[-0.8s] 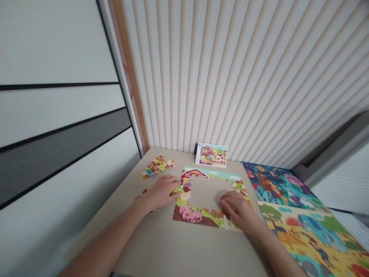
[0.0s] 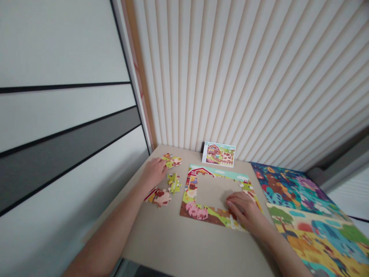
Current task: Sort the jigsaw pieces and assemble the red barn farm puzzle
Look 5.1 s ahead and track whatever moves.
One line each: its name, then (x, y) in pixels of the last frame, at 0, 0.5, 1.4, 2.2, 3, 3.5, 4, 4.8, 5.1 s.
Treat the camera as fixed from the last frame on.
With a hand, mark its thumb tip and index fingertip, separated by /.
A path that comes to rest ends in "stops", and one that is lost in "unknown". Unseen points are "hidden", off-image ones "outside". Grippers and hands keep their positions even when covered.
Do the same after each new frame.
red, white and blue striped barn piece: (150, 196) (150, 196) hidden (197, 191) (201, 177) stops
left hand: (168, 168)/(168, 164) (163, 169)/(160, 161) unknown
right hand: (230, 203)/(228, 208) (231, 204)/(227, 208) (230, 203)/(227, 207) (228, 202)/(224, 203) (208, 176)/(206, 172) (205, 176)/(205, 173) (204, 176)/(203, 175) (204, 176)/(201, 175) (222, 175)/(218, 172)

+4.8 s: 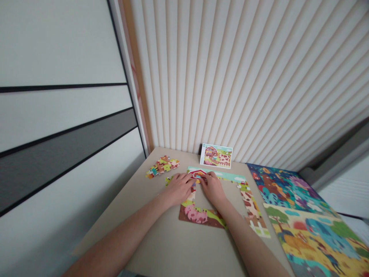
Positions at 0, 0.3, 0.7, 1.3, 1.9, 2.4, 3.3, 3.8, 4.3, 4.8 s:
red barn piece with white window: hidden hidden hidden hidden hidden hidden hidden (158, 170) (168, 168) (181, 166)
pink and brown cow-patch piece: hidden hidden hidden hidden (173, 165) (173, 165) (170, 171) (165, 176) stops
left hand: (192, 188)/(198, 181) (192, 188)/(198, 181) (194, 188)/(198, 185) (169, 171)/(167, 168) (164, 166)/(159, 163) (158, 165)/(157, 165) (175, 171)/(170, 175) (163, 167)/(159, 164) (173, 170)/(169, 167) (180, 166)/(176, 165)
right hand: (203, 178)/(200, 177) (220, 177)/(216, 174) (241, 186)/(238, 184) (242, 191)/(239, 186) (241, 191)/(238, 187) (241, 192)/(237, 187) (241, 191)/(238, 187) (240, 192)/(237, 187) (239, 192)/(235, 187) (234, 192)/(229, 188)

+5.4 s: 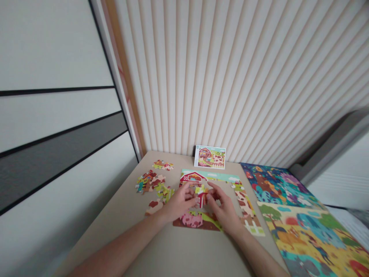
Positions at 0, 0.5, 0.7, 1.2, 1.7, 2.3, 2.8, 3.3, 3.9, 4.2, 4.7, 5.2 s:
red barn piece with white window: (201, 195) (206, 187) (212, 183) (208, 182) (205, 182) stops
red barn doorway piece with hen: (150, 177) (150, 177) (150, 177) (150, 177) (150, 177) (150, 177) (150, 177) (149, 177) (147, 176) (148, 176) (149, 171) (197, 194)
left hand: (200, 199)/(200, 186) (191, 187)/(193, 184) (190, 190)/(194, 189) (192, 194)/(196, 189) (195, 196)/(203, 186) (195, 197)/(204, 187) (195, 196)/(204, 187) (171, 178)/(175, 174) (153, 177)/(148, 175) (152, 176)/(148, 174) (156, 169)/(152, 169) (195, 196)/(195, 186)
right hand: (209, 195)/(206, 185) (214, 191)/(216, 190) (219, 184)/(221, 182) (214, 181)/(215, 180) (211, 183)/(213, 184) (208, 186)/(206, 183) (208, 186)/(204, 185) (217, 191)/(213, 191) (216, 193)/(212, 194) (215, 194)/(212, 194) (216, 193)/(212, 193) (212, 193)/(206, 187)

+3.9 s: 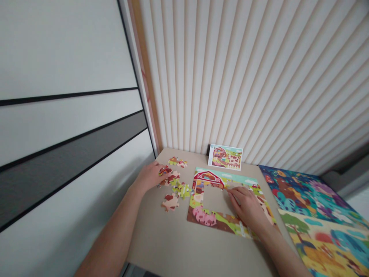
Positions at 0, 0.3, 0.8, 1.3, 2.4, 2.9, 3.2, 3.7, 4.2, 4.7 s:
red barn doorway piece with hen: (164, 171) (164, 171) (165, 166) (212, 193) (212, 201) (216, 194) (213, 193) (213, 189) (207, 187) (207, 187)
left hand: (169, 172)/(164, 170) (168, 171)/(164, 169) (171, 164)/(167, 164) (209, 194)/(209, 185) (207, 191)/(209, 187) (201, 185)/(204, 184) (211, 202)/(214, 190) (199, 185)/(203, 177) (200, 190)/(204, 190) (201, 193)/(204, 193)
right hand: (231, 194)/(227, 195) (230, 195)/(226, 195) (231, 194)/(227, 194) (227, 194)/(221, 187) (220, 199)/(215, 191) (222, 195)/(223, 191) (220, 195)/(224, 194) (219, 192)/(223, 198) (212, 190)/(213, 184) (213, 193)/(211, 187)

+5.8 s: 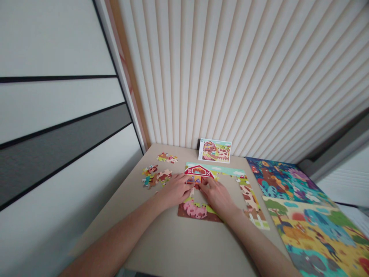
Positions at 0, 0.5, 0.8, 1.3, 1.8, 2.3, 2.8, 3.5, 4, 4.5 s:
brown and green jigsaw piece: (163, 156) (163, 156) (163, 156) (163, 156) (163, 158) (192, 184) (202, 200) (223, 179) (220, 180) (216, 189)
left hand: (192, 189)/(196, 188) (192, 189)/(196, 187) (191, 189)/(195, 187) (161, 163)/(162, 157) (162, 162)/(162, 156) (187, 185)/(192, 173) (196, 199)/(204, 188) (188, 186)/(194, 185) (189, 188)/(194, 187) (190, 189)/(194, 189)
right hand: (204, 190)/(199, 186) (206, 192)/(202, 191) (209, 193)/(204, 192) (216, 189)/(211, 187) (216, 189)/(211, 186) (216, 189)/(209, 185) (208, 193)/(204, 187) (229, 177)/(227, 172) (227, 179)/(223, 174) (223, 188)/(220, 184)

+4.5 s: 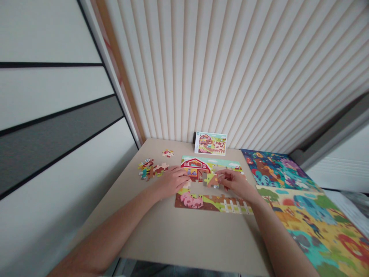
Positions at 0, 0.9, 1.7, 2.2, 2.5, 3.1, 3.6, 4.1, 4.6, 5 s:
brown and green jigsaw piece: (212, 180) (213, 184) (210, 189) (209, 189) (210, 184) (210, 178) (189, 206) (175, 218) stops
pink and brown cow-patch piece: (160, 168) (160, 168) (160, 168) (160, 168) (160, 168) (160, 168) (160, 168) (161, 167) (164, 163) (164, 160)
left hand: (187, 182)/(191, 181) (187, 183)/(191, 182) (194, 195)/(200, 195) (198, 208)/(205, 206) (198, 206)/(203, 204) (196, 205)/(202, 204) (167, 170)/(166, 162) (165, 169)/(165, 165) (172, 169)/(173, 167) (170, 185)/(174, 173)
right hand: (218, 179)/(215, 175) (218, 180)/(213, 177) (215, 185)/(202, 181) (208, 186)/(200, 182) (215, 178)/(207, 172) (215, 174)/(211, 170) (195, 203)/(189, 197) (194, 206)/(186, 208) (196, 204)/(190, 208) (197, 205)/(189, 208)

